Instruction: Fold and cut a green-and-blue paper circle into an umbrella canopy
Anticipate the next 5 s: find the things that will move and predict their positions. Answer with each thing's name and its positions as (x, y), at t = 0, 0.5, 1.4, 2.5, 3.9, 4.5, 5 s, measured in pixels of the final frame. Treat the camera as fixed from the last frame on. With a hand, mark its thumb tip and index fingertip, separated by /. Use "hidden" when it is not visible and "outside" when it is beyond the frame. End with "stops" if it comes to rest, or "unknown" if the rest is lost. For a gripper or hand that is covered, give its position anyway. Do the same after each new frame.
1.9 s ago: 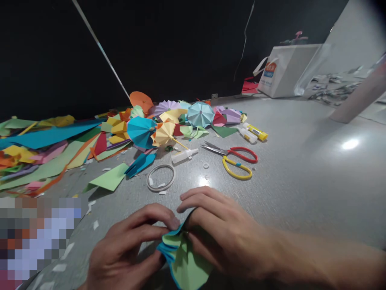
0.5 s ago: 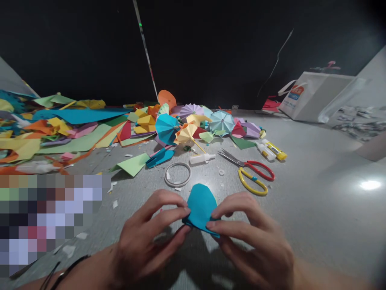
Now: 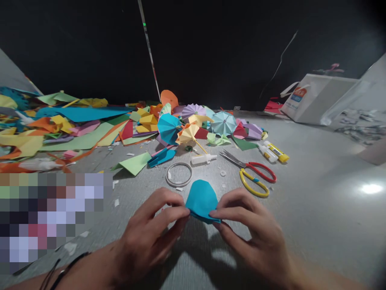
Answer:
green-and-blue paper circle: (202, 201) (201, 203) (203, 214) (206, 212) (201, 234) (202, 221) (192, 229)
left hand: (181, 214)/(193, 218) (177, 212)/(192, 217) (179, 225)/(194, 224) (185, 233)/(201, 231) (188, 231)/(190, 230) (189, 226)/(194, 214) (188, 229)/(194, 219)
right hand: (220, 220)/(210, 218) (219, 222)/(212, 213) (224, 224)/(215, 229) (218, 240)/(208, 244) unknown

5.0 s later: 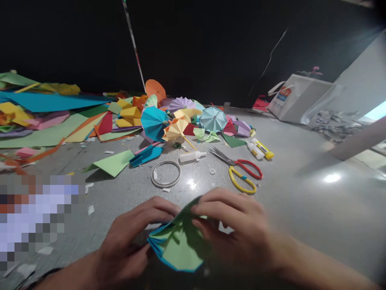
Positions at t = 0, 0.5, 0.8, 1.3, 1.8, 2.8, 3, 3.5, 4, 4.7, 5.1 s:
green-and-blue paper circle: (178, 240) (183, 236) (186, 234) (187, 234) (186, 235) (191, 232) (191, 229) (188, 236) (188, 235) (183, 250) (188, 240)
left hand: (173, 241)/(181, 227) (170, 237)/(184, 235) (169, 240)/(187, 237) (168, 237)/(186, 234) (170, 236)/(187, 234) (173, 236)/(190, 234) (172, 235)/(190, 233) (175, 235)/(188, 227) (167, 238)/(180, 225) (172, 240)/(186, 232) (164, 243)/(186, 239)
right hand: (203, 229)/(193, 223) (194, 227)/(191, 233) (196, 227)/(192, 234) (197, 228)/(196, 235) (197, 228)/(196, 235) (202, 225)/(196, 235) (202, 225)/(198, 237) (200, 222)/(200, 233) (214, 215)/(207, 215) (200, 223)/(190, 226) (199, 228)/(190, 232)

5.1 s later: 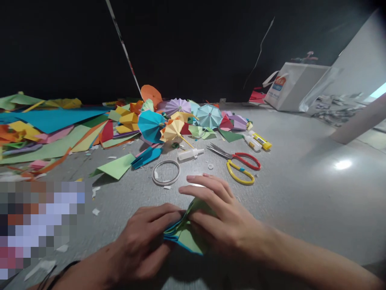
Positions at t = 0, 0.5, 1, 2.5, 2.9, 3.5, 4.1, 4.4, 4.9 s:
green-and-blue paper circle: (187, 229) (189, 224) (196, 234) hidden hidden (182, 241) (186, 250) (184, 250) (182, 253)
scissors with red and yellow handles: (233, 160) (233, 160) (234, 159) (220, 174) (217, 182) (217, 186) (220, 190) stops
left hand: (166, 233)/(184, 228) (169, 227)/(187, 220) (175, 225)/(175, 232) unknown
right hand: (196, 217)/(189, 222) (193, 218)/(192, 222) (237, 168)/(239, 165) (226, 165)/(222, 168) (223, 170)/(222, 175) (226, 172)/(225, 179) (230, 175)/(226, 181) (232, 175)/(227, 180) (231, 179)/(225, 182)

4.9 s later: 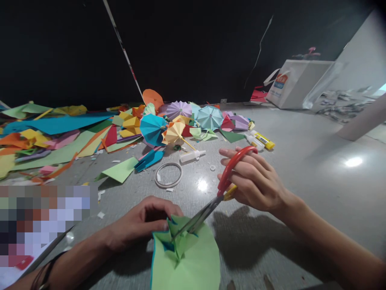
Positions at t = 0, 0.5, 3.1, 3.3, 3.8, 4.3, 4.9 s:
green-and-blue paper circle: (185, 256) (184, 258) (184, 239) (185, 222) (188, 233) (185, 242) (180, 243)
scissors with red and yellow handles: (221, 194) (221, 196) (232, 177) (232, 177) (232, 177) (235, 178) (228, 183)
left hand: (170, 228)/(174, 226) (174, 235)/(173, 237) (175, 215)/(180, 203) (172, 205)/(175, 198) (174, 223)/(179, 224) (173, 225)/(170, 220) (164, 229)/(167, 217)
right hand: (232, 180)/(226, 184) (231, 183)/(224, 187) (230, 195)/(209, 200) (210, 187)/(204, 189) (204, 204)/(199, 206) (242, 173)/(243, 166) (242, 187)/(242, 180)

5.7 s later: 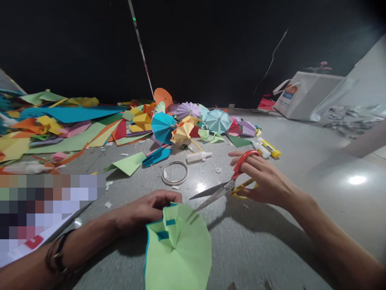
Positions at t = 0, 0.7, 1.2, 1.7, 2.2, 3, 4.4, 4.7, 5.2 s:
green-and-blue paper circle: (177, 247) (177, 246) (168, 252) (166, 256) (164, 258) (165, 264) (166, 258) (187, 241) (192, 241)
scissors with red and yellow handles: (232, 184) (226, 191) (219, 197) (220, 204) (219, 206) (221, 211) (240, 167) (236, 165) (236, 166)
left hand: (168, 229)/(174, 215) (172, 218)/(178, 212) (170, 230)/(175, 218) (171, 231)/(172, 223) (171, 234)/(170, 224) (168, 243)/(168, 232) (169, 240)/(157, 230) (181, 218)/(165, 223) (176, 226)/(178, 233)
right hand: (234, 185)/(233, 177) (230, 189)/(226, 181) (225, 190)/(220, 188) (229, 191)/(223, 191) (224, 193)/(221, 194) (221, 200)/(220, 196) (238, 170)/(239, 163) (238, 165)/(242, 161) (207, 231)/(194, 225)

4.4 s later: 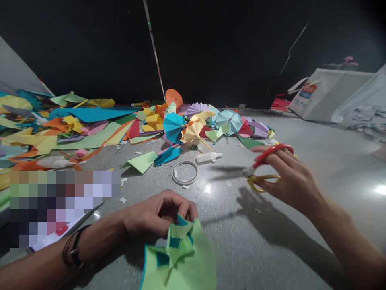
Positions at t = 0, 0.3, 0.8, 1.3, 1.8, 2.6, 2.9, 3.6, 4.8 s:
green-and-blue paper circle: (179, 258) (200, 242) (204, 243) (207, 244) (209, 246) (210, 238) (207, 235) (206, 222) (203, 213)
left hand: (182, 240)/(170, 229) (193, 219)/(178, 223) (188, 226)/(191, 234) (193, 245)/(201, 245) (195, 242)/(204, 243) (197, 230)/(212, 222) (197, 230)/(211, 229) (200, 235)/(204, 240) (196, 237)/(210, 231)
right hand: (250, 173)/(252, 166) (250, 168)/(254, 164) (219, 234)/(206, 226) (217, 235)/(209, 232) (215, 232)/(214, 239) (217, 228)/(213, 239) (213, 234)/(209, 240) (213, 238)/(204, 241) (207, 243)/(198, 229)

